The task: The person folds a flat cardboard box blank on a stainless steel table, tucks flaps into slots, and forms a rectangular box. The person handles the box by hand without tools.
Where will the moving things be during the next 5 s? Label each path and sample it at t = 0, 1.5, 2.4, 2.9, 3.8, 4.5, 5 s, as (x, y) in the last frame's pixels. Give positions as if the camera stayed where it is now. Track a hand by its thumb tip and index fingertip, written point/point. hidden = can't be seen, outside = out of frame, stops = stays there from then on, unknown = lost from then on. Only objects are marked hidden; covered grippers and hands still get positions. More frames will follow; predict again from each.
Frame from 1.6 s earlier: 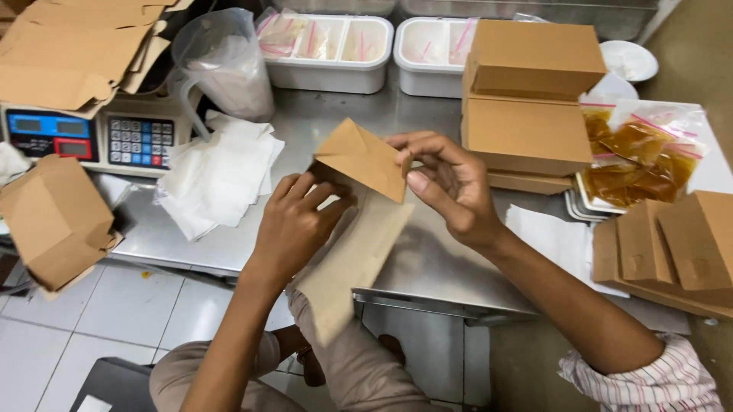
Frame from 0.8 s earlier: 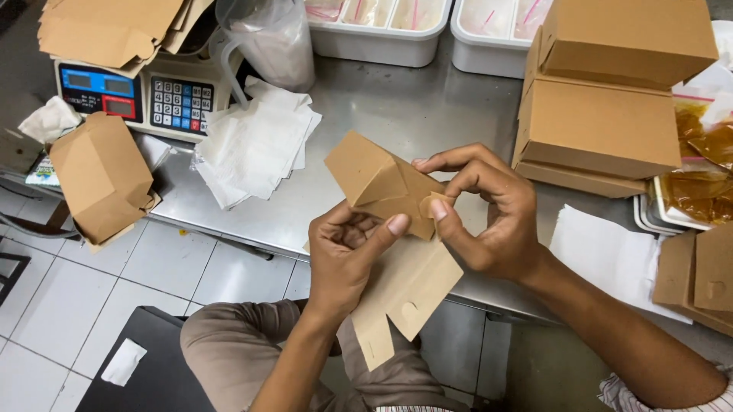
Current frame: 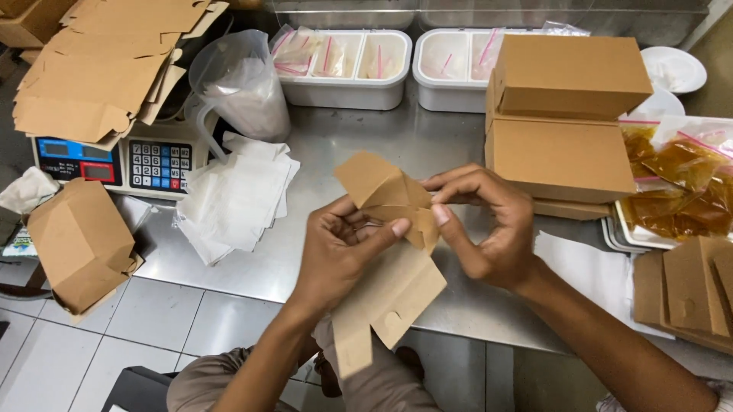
brown cardboard box: (387, 246) (414, 193) (418, 196) (419, 216) (385, 205) (381, 191) (367, 206)
left hand: (411, 224)/(400, 199) (374, 264)/(391, 251) (366, 218)/(393, 196) (426, 126)/(433, 124) (449, 205)/(437, 200) (447, 203)/(431, 178) (442, 208)/(420, 187)
right hand: (436, 206)/(440, 203) (476, 179)/(491, 117) (480, 165)/(487, 128) (471, 175)/(471, 160) (462, 189)/(458, 184) (454, 182)/(453, 179) (450, 191)/(451, 177)

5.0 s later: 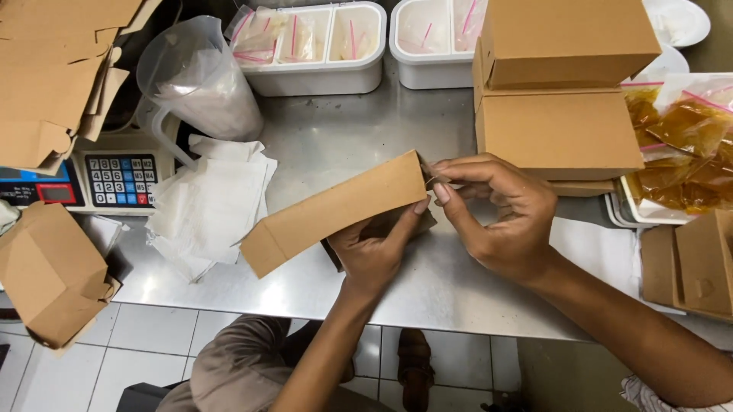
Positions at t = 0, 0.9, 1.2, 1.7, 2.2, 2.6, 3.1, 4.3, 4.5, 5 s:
brown cardboard box: (349, 212) (351, 183) (356, 181) (359, 184) (390, 227) (387, 233) (404, 219) (427, 227) stops
left hand: (434, 205)/(407, 185) (424, 203)/(395, 182) (421, 201)/(401, 186) (409, 200)/(398, 198) (334, 273)/(274, 288) (357, 260)/(340, 216) (356, 274)/(353, 241) (377, 280)/(372, 274) (367, 281)/(362, 275) (376, 282)/(371, 278)
right hand: (440, 188)/(440, 172) (433, 189)/(424, 183) (428, 194)/(421, 190) (412, 206)/(420, 150) (476, 184)/(453, 133) (435, 210)/(452, 160) (379, 279)/(387, 281) (394, 284)/(401, 281) stops

